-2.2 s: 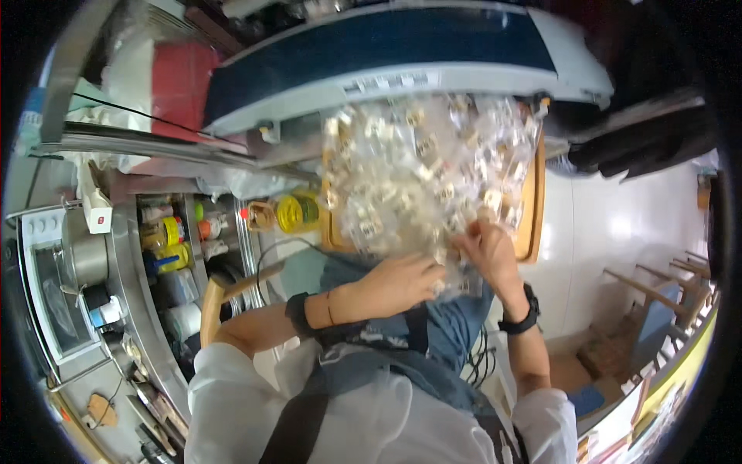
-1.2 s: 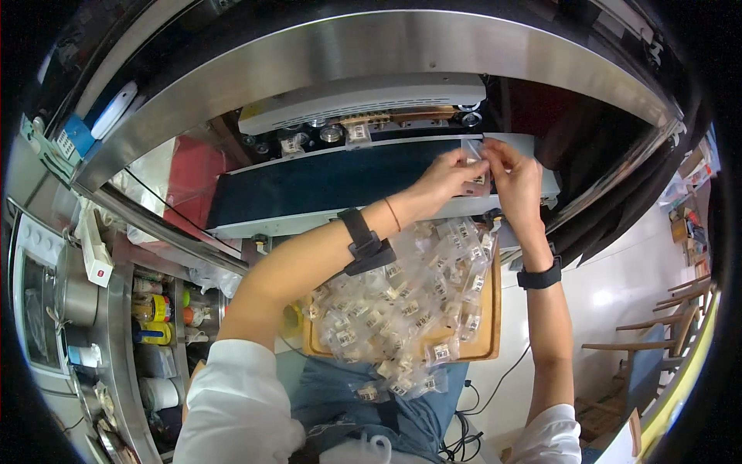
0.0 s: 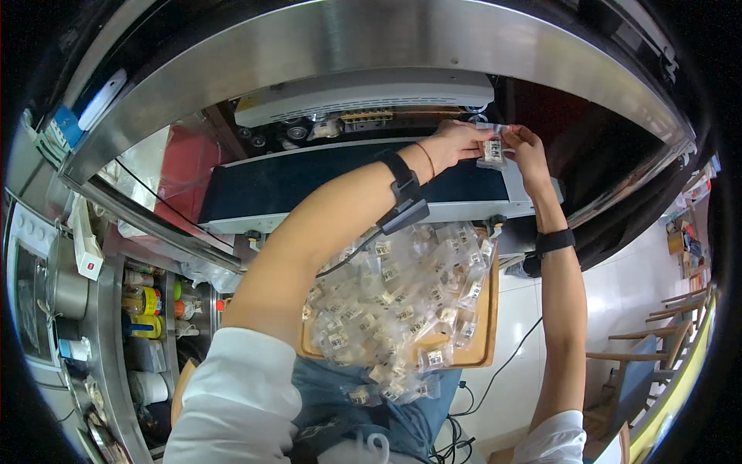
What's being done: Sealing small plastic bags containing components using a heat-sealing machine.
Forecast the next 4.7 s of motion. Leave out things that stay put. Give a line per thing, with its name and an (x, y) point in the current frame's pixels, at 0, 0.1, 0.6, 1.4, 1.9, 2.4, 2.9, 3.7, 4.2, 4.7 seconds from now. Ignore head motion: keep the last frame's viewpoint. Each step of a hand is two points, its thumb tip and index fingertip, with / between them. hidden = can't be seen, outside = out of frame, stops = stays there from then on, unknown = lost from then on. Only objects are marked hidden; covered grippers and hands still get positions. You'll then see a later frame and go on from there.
small clear labeled bag: (492, 148) (492, 150) (498, 132) (420, 132) stops
small clear labeled bag: (327, 128) (327, 128) (327, 128) (327, 128) (329, 172) (332, 212) hidden hidden hidden hidden
small clear labeled bag: (435, 357) (435, 357) (435, 357) (435, 357) (434, 357) (419, 342) (470, 281) (494, 155) (491, 127) (481, 116)
left hand: (491, 132)/(491, 134) (493, 131)/(494, 136) (498, 125)/(501, 130) (443, 130)/(427, 123) (313, 136)/(294, 140) (330, 217)/(317, 202) (448, 339)/(446, 286) (498, 136)/(498, 138) (494, 129)/(499, 132) (473, 125)/(475, 126)
right hand: (504, 130)/(501, 134) (505, 134)/(502, 136) (503, 114)/(496, 117) (515, 304)/(515, 301) (442, 358)/(444, 346) (410, 345)/(414, 336) (480, 274)/(491, 273) (507, 137)/(510, 143) (498, 115)/(498, 121) (507, 230)/(509, 222)

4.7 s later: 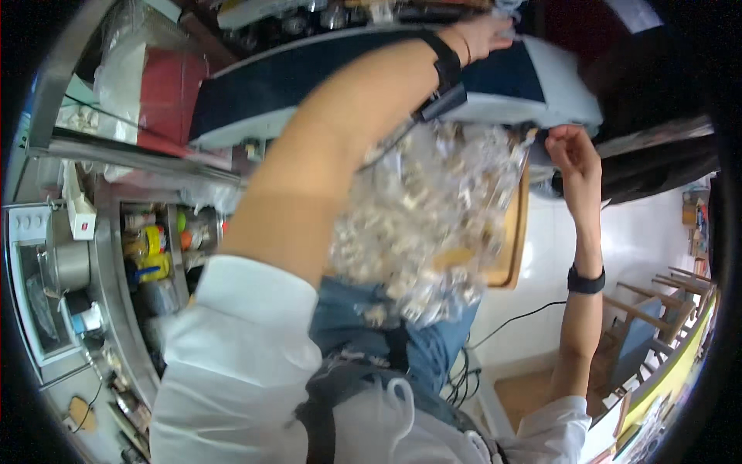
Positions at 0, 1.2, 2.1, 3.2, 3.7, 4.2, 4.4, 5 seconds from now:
small clear labeled bag: (504, 12) hidden (296, 15) stops
small clear labeled bag: hidden (430, 281) (522, 88) (517, 26) (437, 4) stops
small clear labeled bag: hidden hidden hidden hidden hidden hidden (383, 288) (427, 241)
left hand: (494, 20)/(495, 22) (397, 271)/(397, 253) (523, 85)/(513, 80) (508, 23)/(510, 24) (383, 23)/(365, 17) (277, 39)/(267, 41) (311, 85)/(306, 78) (422, 226)/(427, 204)
right hand: (541, 137)/(543, 129) (447, 272)/(450, 266) (535, 74)/(531, 74) (524, 18)/(528, 20) (548, 186)/(551, 175) (409, 289)/(410, 276) (386, 289)/(391, 277) (455, 210)/(452, 203)

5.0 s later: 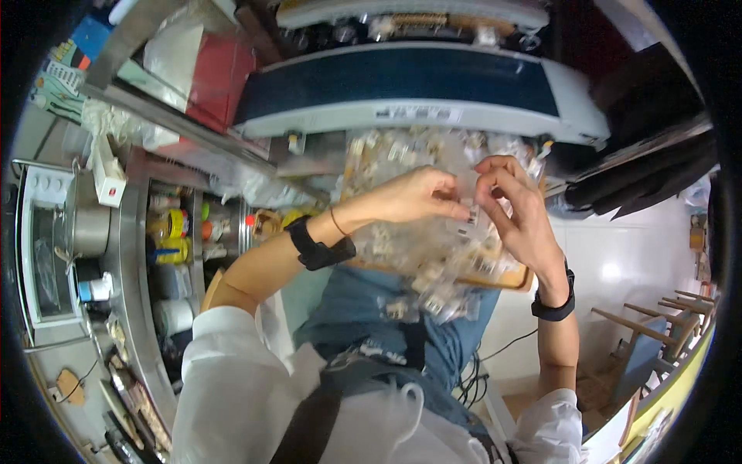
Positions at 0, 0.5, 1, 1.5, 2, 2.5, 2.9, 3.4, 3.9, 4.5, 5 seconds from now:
small clear labeled bag: (468, 215) (544, 79) (558, 70) (531, 45) (490, 32) stops
small clear labeled bag: hidden hidden hidden hidden (477, 234) (410, 262) (424, 219) (551, 90) (559, 72) (546, 50) (529, 42)
left hand: (458, 213)/(462, 196) (544, 66)/(541, 72) (549, 57)/(551, 65) (533, 50)/(534, 51) (494, 61)/(494, 63) (334, 212)/(333, 207) (414, 226)/(416, 196) (542, 98)/(539, 97) (548, 62)/(546, 67) (540, 54)/(542, 56) (526, 42)/(530, 47)
right hand: (490, 195)/(488, 188) (556, 62)/(557, 54) (558, 56)/(559, 54) (562, 62)/(570, 57) (492, 242)/(495, 229) (410, 261)/(414, 251) (438, 225)/(439, 220) (547, 85)/(549, 74) (555, 64)/(554, 62) (550, 45)/(553, 42) (557, 177)/(558, 166)

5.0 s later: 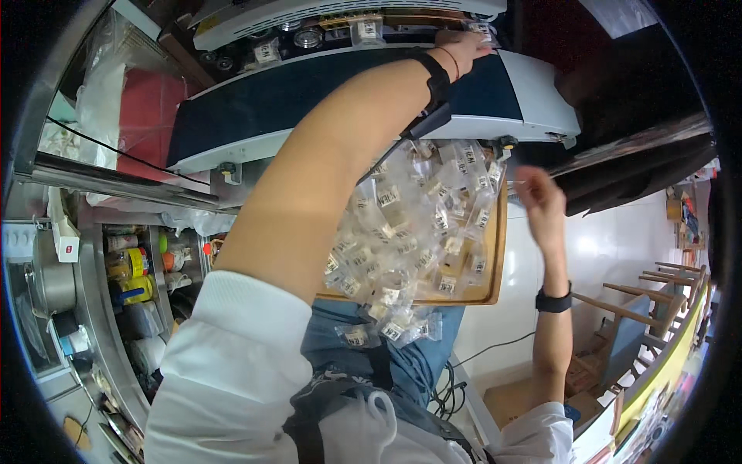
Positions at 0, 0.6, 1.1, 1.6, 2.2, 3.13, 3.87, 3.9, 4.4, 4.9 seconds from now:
small clear labeled bag: (481, 32) (253, 52) stops
small clear labeled bag: hidden (500, 129) (518, 86) (512, 49) (477, 40) (303, 42) stops
small clear labeled bag: hidden hidden hidden hidden (468, 160) (512, 86) (498, 41) (500, 43) (481, 39) (381, 25)
left hand: (479, 32)/(484, 37) (504, 118)/(492, 111) (516, 68)/(512, 75) (509, 42)/(514, 48) (476, 29)/(476, 35) (524, 84)/(520, 84) (499, 41)/(505, 45) (499, 41)/(505, 45) (480, 30)/(479, 37) (468, 81)/(465, 79)
right hand: (519, 185)/(520, 172) (510, 124)/(515, 124) (525, 65)/(523, 65) (510, 33)/(509, 34) (489, 171)/(487, 157) (528, 75)/(527, 75) (501, 28)/(499, 27) (505, 30)/(505, 30) (482, 174)/(485, 157) (464, 166)/(476, 160)

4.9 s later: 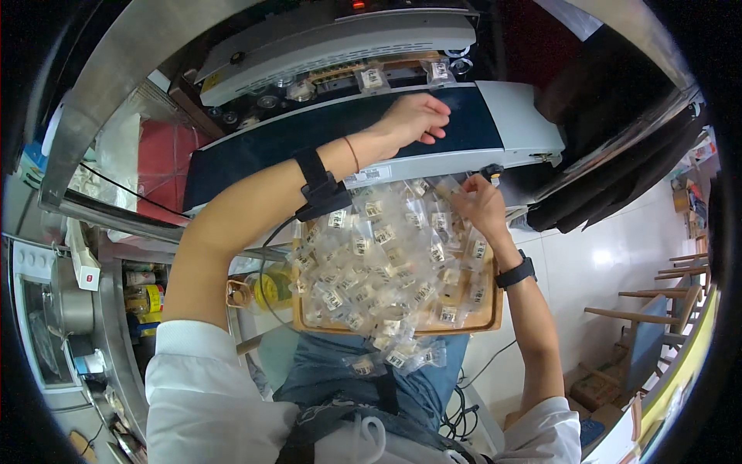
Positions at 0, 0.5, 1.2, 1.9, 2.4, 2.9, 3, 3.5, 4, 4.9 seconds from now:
small clear labeled bag: (301, 89) (301, 89) (301, 89) (301, 89) (301, 89) (301, 89) (301, 89) (240, 115) (226, 115) (297, 163)
small clear labeled bag: (371, 78) (371, 78) (371, 78) (371, 78) (371, 78) (371, 78) (371, 78) (371, 78) (371, 78) (336, 164)
small clear labeled bag: (450, 190) (488, 138) (490, 102) (482, 85) (476, 68) (437, 62) (265, 100) stops
left hand: (448, 117)/(447, 115) (492, 136)/(492, 134) (489, 90)/(486, 90) (478, 68)/(476, 70) (484, 70)/(488, 73) (457, 73)/(448, 77) (434, 83)/(422, 82) (263, 110)/(250, 118) (250, 106)/(245, 116) (329, 178)/(333, 160)
right hand: (458, 198)/(469, 191) (495, 146)/(497, 134) (502, 86)/(498, 91) (499, 75)/(495, 76) (485, 55)/(482, 60) (514, 110)/(515, 105) (521, 130)/(522, 126) (494, 180)/(493, 176) (486, 199)/(486, 195) (429, 218)/(433, 176)

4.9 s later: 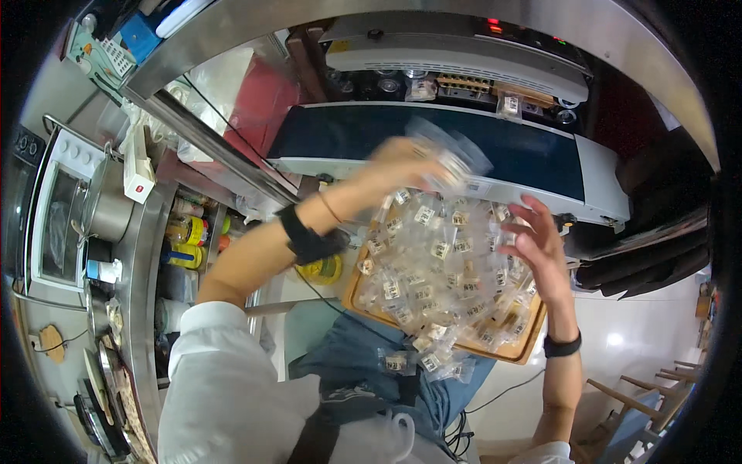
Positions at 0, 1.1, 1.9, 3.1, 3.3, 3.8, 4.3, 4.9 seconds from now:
small clear labeled bag: (456, 165) (486, 362) hidden hidden hidden hidden hidden hidden
small clear labeled bag: hidden hidden hidden (566, 169) (576, 155) (575, 142) (579, 138) (561, 115)
left hand: (439, 175)/(443, 160) (387, 323)/(396, 307) (398, 330)/(407, 325) (584, 140)/(577, 138) (590, 127)/(584, 127) (581, 131)/(581, 134) (572, 120)/(575, 128) (563, 118)/(564, 119)
right hand: (519, 240)/(526, 205) (477, 364)/(506, 338) (463, 357)/(495, 332) (582, 150)/(583, 149) (589, 137)/(587, 140) (591, 131)/(588, 134) (586, 127)/(593, 127) (600, 144)/(605, 140)

